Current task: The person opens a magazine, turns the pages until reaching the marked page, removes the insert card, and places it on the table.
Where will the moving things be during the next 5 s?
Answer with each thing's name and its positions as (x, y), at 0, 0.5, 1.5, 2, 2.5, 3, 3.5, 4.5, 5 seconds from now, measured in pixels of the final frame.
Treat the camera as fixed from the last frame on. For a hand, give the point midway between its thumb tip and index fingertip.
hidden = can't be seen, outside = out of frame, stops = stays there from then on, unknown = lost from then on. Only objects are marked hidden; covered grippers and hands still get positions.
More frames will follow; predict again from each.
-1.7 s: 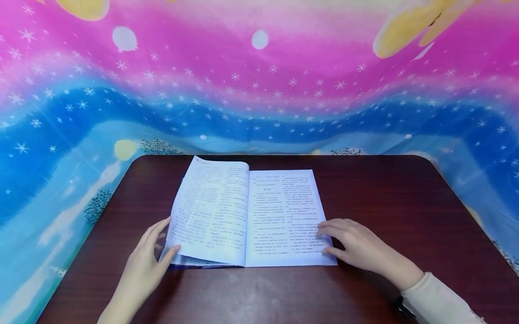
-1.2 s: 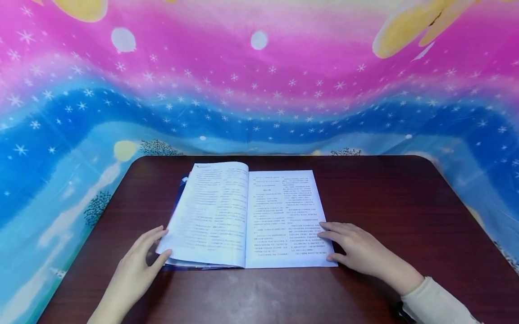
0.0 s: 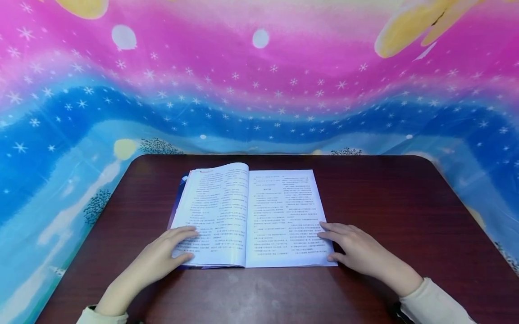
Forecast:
left hand: (198, 246) (200, 250) (199, 248) (225, 238) (266, 232) (286, 222) (280, 221) (229, 223) (208, 226)
right hand: (327, 248) (325, 246) (317, 226) (306, 220) (293, 217) (286, 215) (285, 213) (305, 217) (314, 230)

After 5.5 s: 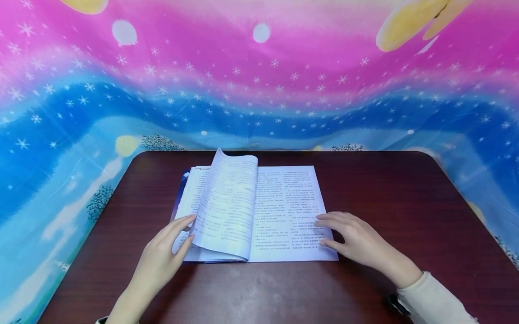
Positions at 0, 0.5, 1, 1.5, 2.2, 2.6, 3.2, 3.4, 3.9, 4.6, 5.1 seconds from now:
left hand: (196, 228) (184, 234) (178, 239) (189, 240) (200, 244) (200, 245) (200, 245) (200, 245) (201, 245) (215, 237) (261, 233)
right hand: (321, 235) (327, 242) (330, 245) (330, 246) (331, 247) (330, 246) (327, 239) (325, 233) (320, 224) (307, 214) (301, 216)

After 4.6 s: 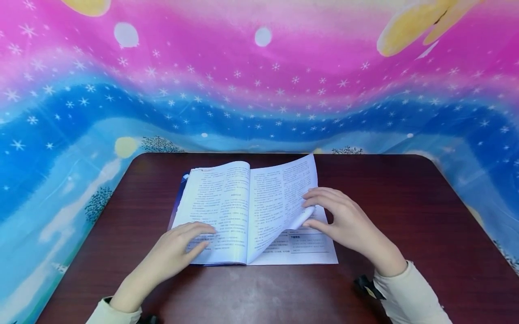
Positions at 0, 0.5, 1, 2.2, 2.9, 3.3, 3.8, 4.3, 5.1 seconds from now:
left hand: (215, 239) (261, 236) (285, 227) (243, 210) (205, 212) (191, 220) (185, 231) (182, 240) (203, 243)
right hand: (307, 217) (301, 218) (298, 216) (311, 216) (323, 223) (326, 229) (325, 241) (326, 246) (326, 247)

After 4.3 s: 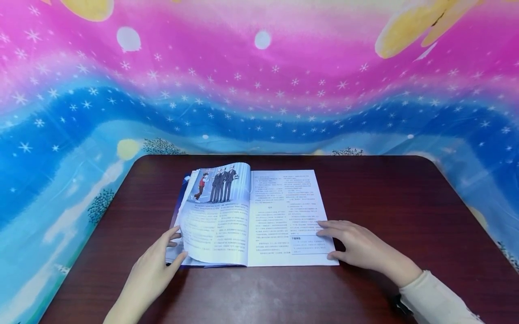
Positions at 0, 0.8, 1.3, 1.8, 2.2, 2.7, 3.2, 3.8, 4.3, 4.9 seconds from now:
left hand: (184, 241) (204, 244) (207, 245) (206, 247) (206, 247) (217, 241) (261, 230) (289, 222) (274, 216) (229, 208)
right hand: (327, 247) (326, 248) (324, 247) (323, 242) (322, 234) (313, 223) (299, 216) (288, 215) (291, 212) (300, 225)

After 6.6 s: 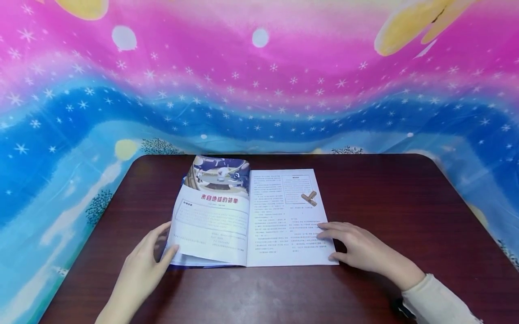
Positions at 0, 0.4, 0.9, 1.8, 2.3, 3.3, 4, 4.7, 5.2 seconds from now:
left hand: (175, 235) (175, 240) (193, 234) (201, 246) (200, 245) (241, 228) (279, 224) (271, 217) (231, 210)
right hand: (327, 250) (328, 250) (328, 250) (325, 244) (320, 234) (298, 220) (286, 217) (290, 206) (305, 217)

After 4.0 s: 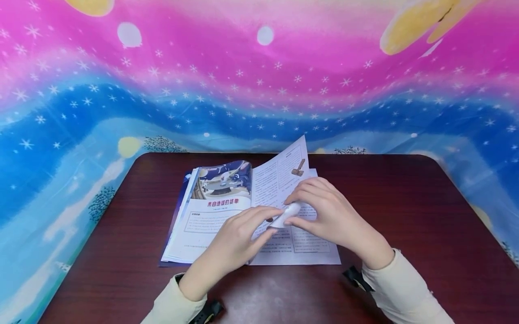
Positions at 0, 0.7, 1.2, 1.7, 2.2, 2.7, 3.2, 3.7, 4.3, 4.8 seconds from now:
left hand: (282, 223) (274, 215) (234, 208) (206, 213) (190, 224) (181, 234) (181, 239) (202, 244) (206, 247) (205, 248)
right hand: (289, 215) (293, 205) (308, 216) (324, 227) (327, 240) (331, 250) (332, 252) (331, 252) (331, 246) (328, 237)

